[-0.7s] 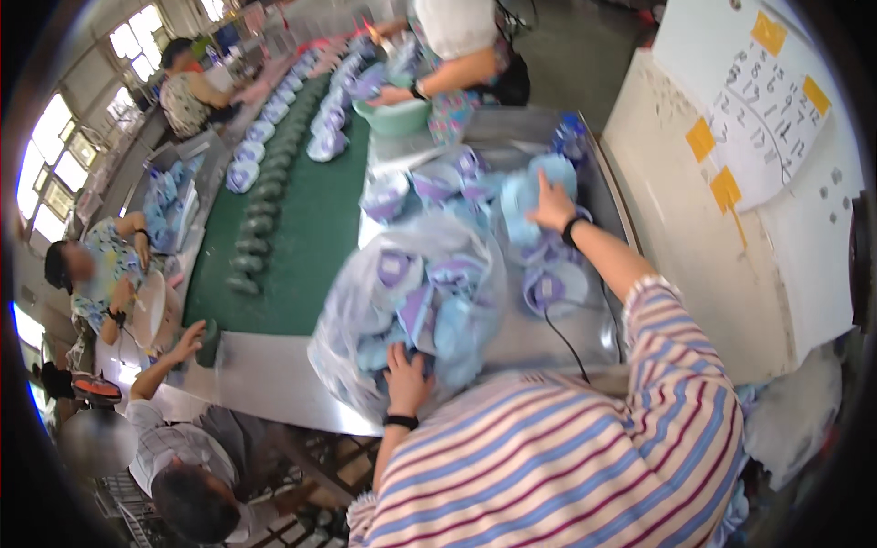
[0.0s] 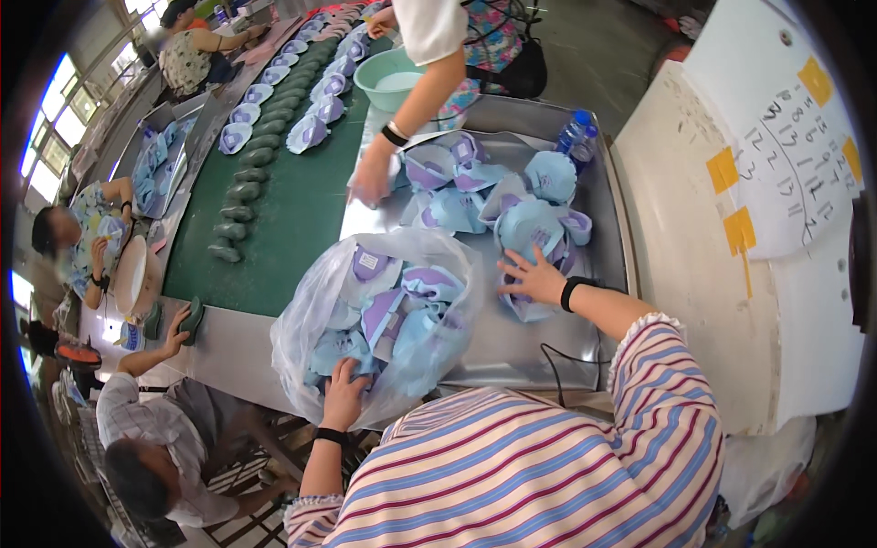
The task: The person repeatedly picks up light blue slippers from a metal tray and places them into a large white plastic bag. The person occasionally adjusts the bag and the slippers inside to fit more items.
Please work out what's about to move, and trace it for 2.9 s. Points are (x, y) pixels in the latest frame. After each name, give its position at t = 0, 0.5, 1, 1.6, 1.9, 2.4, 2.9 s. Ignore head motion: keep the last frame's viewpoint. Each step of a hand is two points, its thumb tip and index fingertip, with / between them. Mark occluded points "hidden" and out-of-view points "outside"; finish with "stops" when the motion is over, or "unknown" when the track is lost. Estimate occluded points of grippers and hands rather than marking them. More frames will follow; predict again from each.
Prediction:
light blue slipper with purple lining: (432, 284) (432, 284) (441, 286) (440, 285) (429, 292) (405, 335) (420, 258)
light blue slipper with purple lining: (421, 345) (421, 345) (421, 345) (421, 345) (422, 355) (346, 355) (330, 335)
left hand: (362, 392)/(370, 381) (381, 374)/(381, 360) (417, 383)/(408, 370) (422, 373)/(402, 363) (407, 356)/(387, 336) (335, 334)/(327, 321) (328, 347)/(324, 331)
right hand: (521, 288)/(501, 284) (448, 218)/(442, 213) (456, 307)/(433, 270) (465, 275)/(448, 254) (461, 265)/(445, 261) (434, 303)/(409, 296) (453, 242)/(443, 236)

